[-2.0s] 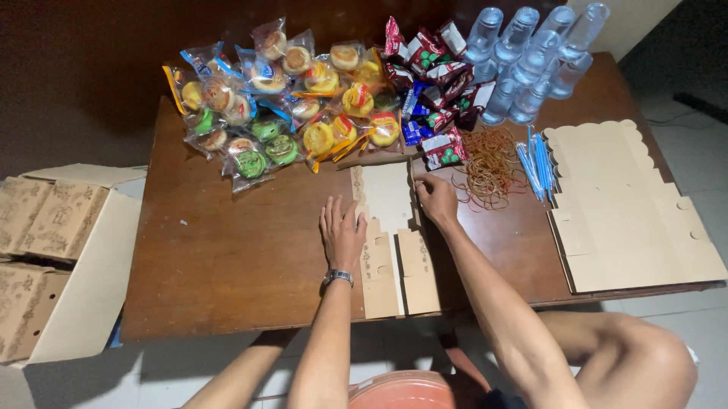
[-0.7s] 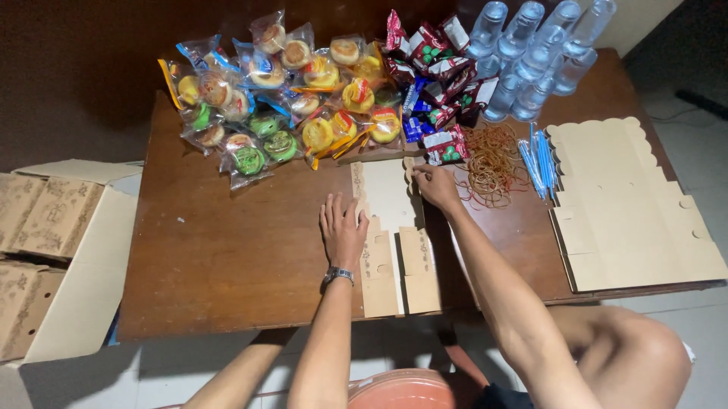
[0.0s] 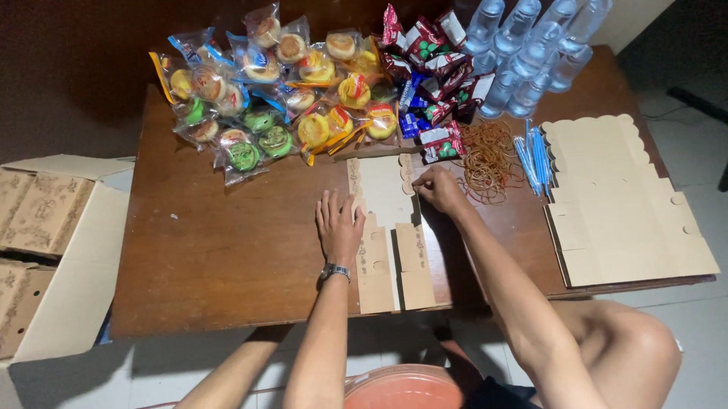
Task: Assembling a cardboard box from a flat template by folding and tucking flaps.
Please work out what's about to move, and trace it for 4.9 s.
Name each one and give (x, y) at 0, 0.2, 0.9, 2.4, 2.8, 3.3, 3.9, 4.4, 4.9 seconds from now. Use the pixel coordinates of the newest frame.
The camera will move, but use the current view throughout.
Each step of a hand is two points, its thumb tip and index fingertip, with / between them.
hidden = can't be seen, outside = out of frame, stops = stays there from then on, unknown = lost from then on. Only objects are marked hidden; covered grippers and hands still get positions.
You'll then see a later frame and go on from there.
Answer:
left hand: (358, 209)/(351, 198) (357, 209)/(351, 198) (356, 191)/(339, 163) (371, 193)/(349, 150) (371, 194)/(351, 153) (370, 194)/(353, 153) (366, 184)/(354, 154) (351, 159)/(356, 143) (349, 167)/(352, 161)
right hand: (415, 189)/(414, 184) (416, 192)/(415, 187) (416, 192)/(419, 156) (410, 188)/(408, 149) (406, 193)/(405, 149) (408, 191)/(406, 146) (405, 180)/(405, 157) (407, 155)/(405, 140) (409, 160)/(402, 153)

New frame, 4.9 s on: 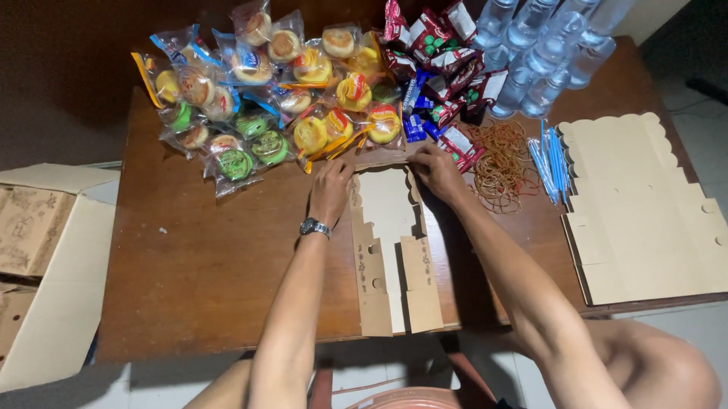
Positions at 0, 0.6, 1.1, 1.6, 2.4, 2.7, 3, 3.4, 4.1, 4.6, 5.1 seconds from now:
left hand: (349, 178)/(352, 171) (351, 185)/(354, 177) (349, 173)/(351, 162) (352, 170)/(349, 162) (352, 184)/(355, 174) (360, 186)/(369, 165) (361, 185)/(366, 165) (352, 183)/(353, 168) (335, 213)/(328, 183) (362, 303)/(348, 273) (407, 325)/(382, 289)
right hand: (415, 168)/(407, 161) (413, 177)/(404, 167) (407, 173)/(404, 163) (405, 162)/(403, 157) (405, 174)/(402, 165) (397, 174)/(373, 162) (398, 178)/(388, 167) (412, 169)/(404, 163) (422, 187)/(416, 172) (437, 275)/(443, 252) (408, 312)/(423, 277)

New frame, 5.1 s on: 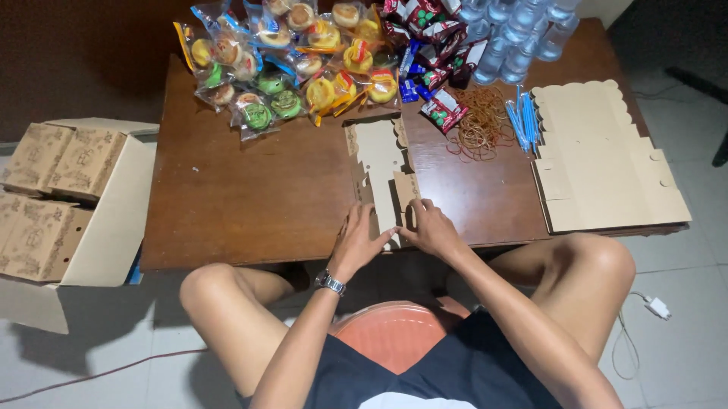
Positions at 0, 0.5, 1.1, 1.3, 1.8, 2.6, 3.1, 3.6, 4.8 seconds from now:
left hand: (394, 230)/(375, 206) (376, 223)/(366, 201) (376, 246)/(360, 203) (385, 249)/(357, 203) (387, 240)/(356, 206) (365, 209)/(356, 222) (360, 216)/(357, 222) (363, 216)/(357, 217) (355, 220)/(349, 212)
right hand: (397, 229)/(410, 205) (417, 217)/(411, 198) (402, 202)/(402, 199) (412, 196)/(414, 189) (433, 213)/(436, 187) (423, 213)/(435, 212) (435, 204)/(441, 193) (393, 212)/(396, 206) (371, 219)/(369, 215)

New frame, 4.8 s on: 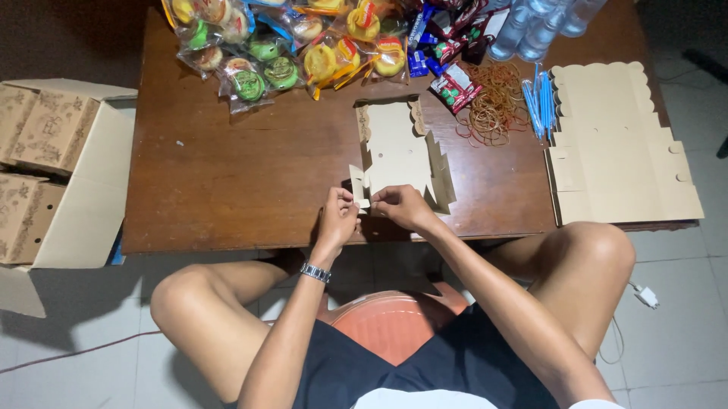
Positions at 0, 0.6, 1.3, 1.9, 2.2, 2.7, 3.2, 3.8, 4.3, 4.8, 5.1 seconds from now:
left hand: (357, 206)/(351, 197) (363, 204)/(350, 196) (368, 206)/(357, 196) (364, 205)/(352, 193) (368, 205)/(355, 194) (371, 209)/(358, 195) (371, 208)/(360, 197) (377, 208)/(362, 197) (371, 210)/(363, 205) (370, 211)/(367, 207) (374, 212)/(369, 208)

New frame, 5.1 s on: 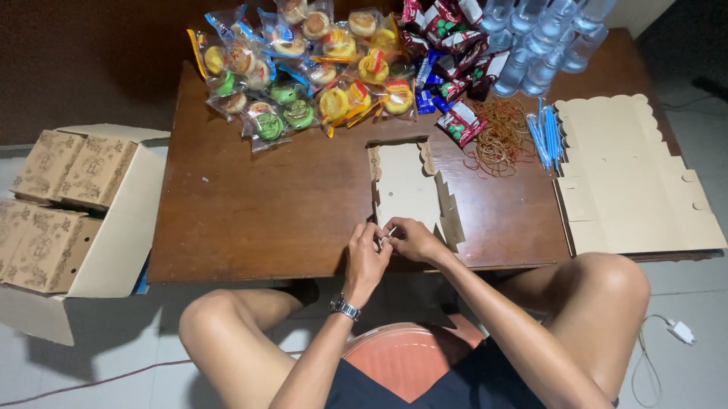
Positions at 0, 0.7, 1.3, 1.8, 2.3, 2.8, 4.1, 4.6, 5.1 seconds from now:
left hand: (385, 242)/(380, 239) (384, 240)/(379, 234) (382, 241)/(379, 234) (447, 244)/(434, 246) (447, 240)/(452, 231) (448, 239)/(451, 223) (449, 240)/(446, 229) stops
right hand: (388, 241)/(382, 236) (386, 243)/(382, 237) (432, 211)/(433, 206) (463, 225)/(465, 229) (455, 236)/(452, 237) (457, 233)/(451, 235) (446, 232)/(447, 234) (447, 229)/(447, 232) (451, 226)/(448, 232)

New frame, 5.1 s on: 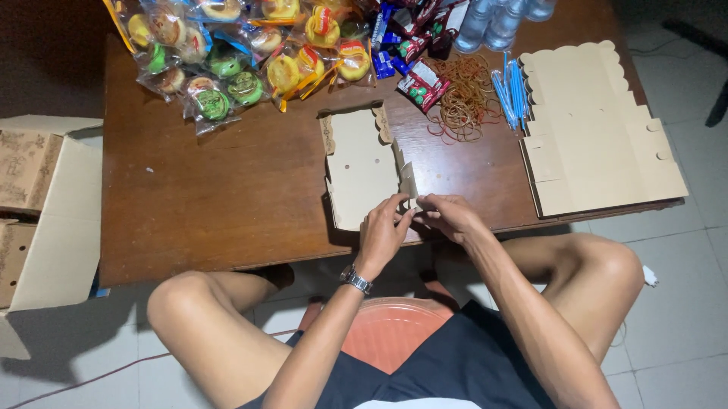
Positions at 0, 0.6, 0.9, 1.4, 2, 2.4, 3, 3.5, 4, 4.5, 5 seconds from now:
left hand: (412, 212)/(409, 198) (412, 212)/(408, 198) (413, 212)/(408, 200) (412, 212)/(410, 199) (407, 215)/(410, 199) (407, 216)/(408, 197) (382, 204)/(381, 185) (335, 207)/(321, 184) (338, 211)/(329, 174) (344, 212)/(335, 171) (343, 213)/(329, 169)
right hand: (417, 198)/(416, 204) (413, 200)/(415, 207) (413, 202)/(415, 206) (410, 203)/(412, 207) (410, 208)/(412, 206) (412, 206)/(413, 205) (405, 202)/(417, 196) (407, 189)/(404, 161) (409, 186)/(407, 166) (412, 186)/(404, 166) (411, 187)/(403, 153)

